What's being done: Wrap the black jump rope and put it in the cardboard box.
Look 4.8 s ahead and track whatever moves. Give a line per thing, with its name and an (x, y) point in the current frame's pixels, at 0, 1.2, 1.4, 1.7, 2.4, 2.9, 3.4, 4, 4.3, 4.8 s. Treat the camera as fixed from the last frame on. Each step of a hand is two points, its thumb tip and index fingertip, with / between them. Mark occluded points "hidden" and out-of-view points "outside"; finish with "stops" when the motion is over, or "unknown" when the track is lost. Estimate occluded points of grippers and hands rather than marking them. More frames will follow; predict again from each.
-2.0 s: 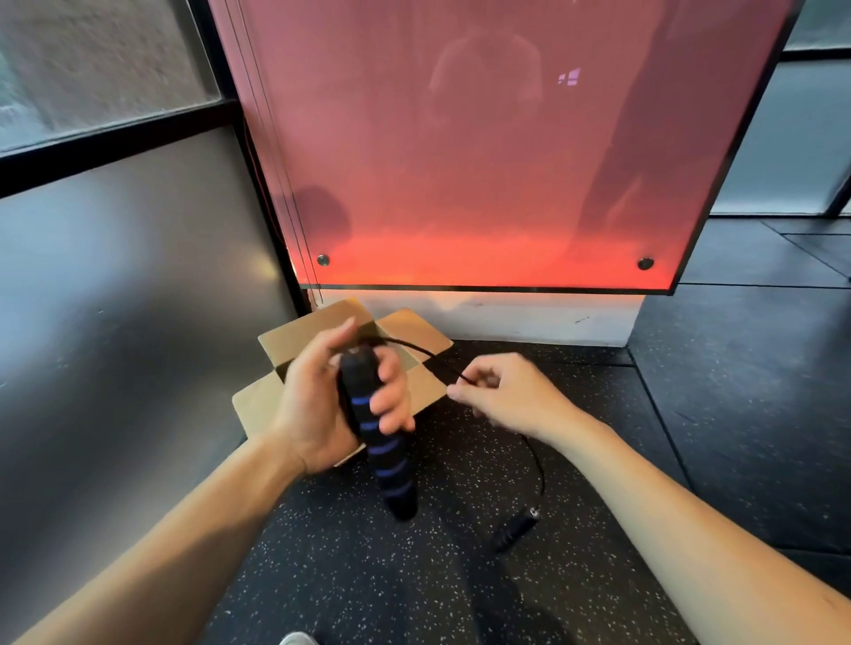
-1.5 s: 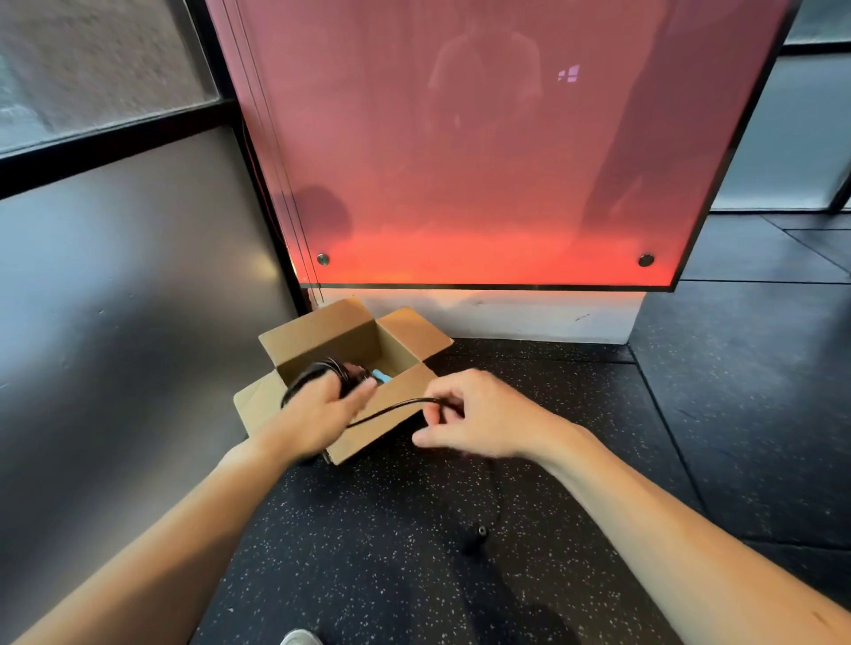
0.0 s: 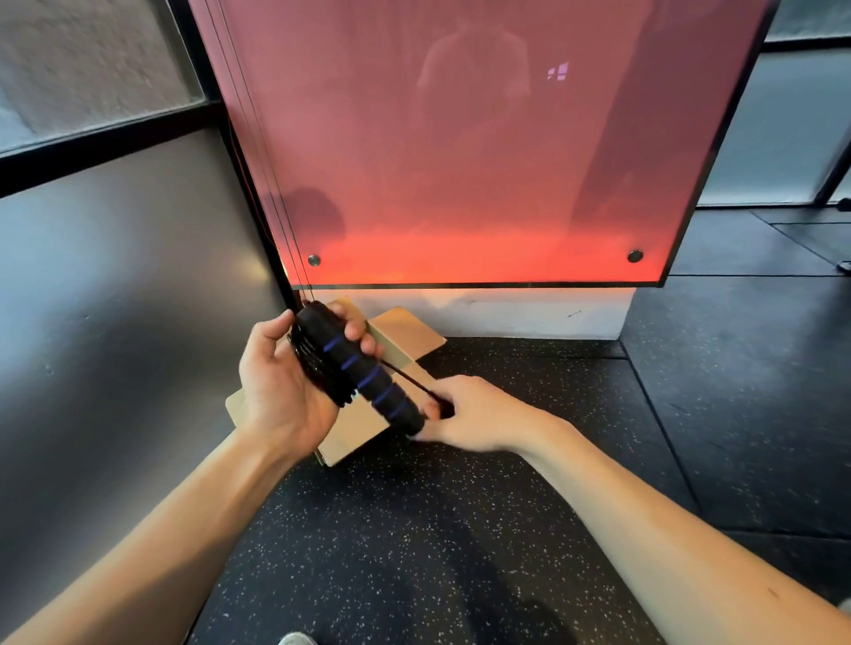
black jump rope with blue-striped handles: (348, 364) (366, 437) (364, 463) (378, 458) (349, 454) (246, 440) (320, 347) (327, 364) (324, 383) (329, 448)
left hand: (304, 307)/(346, 317) (404, 384)/(401, 431) (393, 393)/(406, 469) (374, 352)/(416, 452) (300, 341)/(362, 393) (287, 363)/(310, 357) (323, 330)/(331, 329) (323, 349)/(326, 350) (318, 376)/(320, 377) (328, 444)/(330, 449)
right hand: (412, 434)/(428, 433) (447, 433)/(442, 387) (447, 458)/(381, 394) (444, 460)/(392, 406) (395, 446)/(384, 419) (301, 397)/(306, 377) (328, 345)/(341, 330) (328, 363)/(332, 353) (323, 385)/(326, 378) (329, 460)/(333, 459)

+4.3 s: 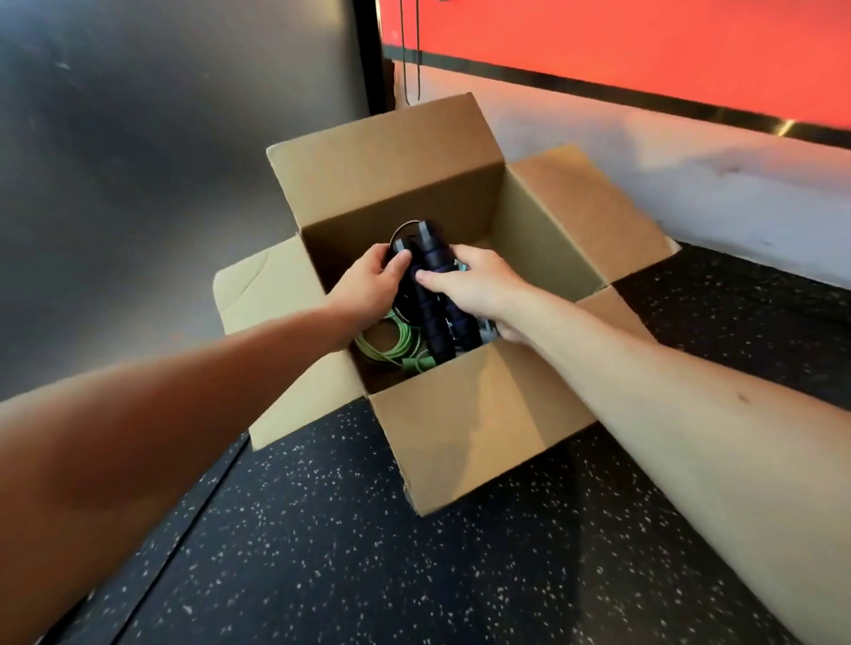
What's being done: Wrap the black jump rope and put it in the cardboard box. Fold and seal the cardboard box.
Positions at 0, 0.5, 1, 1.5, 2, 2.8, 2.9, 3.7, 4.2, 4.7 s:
black jump rope with blue-striped handles: (429, 293) (420, 510) (447, 468) (387, 495) outside outside outside outside hidden hidden
left hand: (407, 251)/(408, 253) (402, 415)/(403, 412) (427, 394)/(424, 406) (379, 440)/(373, 451) (333, 447)/(345, 433) (209, 480)/(178, 484) (191, 463)/(162, 455) outside/(292, 621) (354, 462)/(311, 340) (300, 359)/(336, 393)
right hand: (414, 275)/(421, 258) (399, 453)/(408, 447) (424, 421)/(439, 438) (370, 466)/(415, 465) (474, 487)/(487, 474) (797, 497)/(813, 465) (815, 481)/(776, 457) outside (583, 524)/(608, 379) (579, 519)/(629, 361)

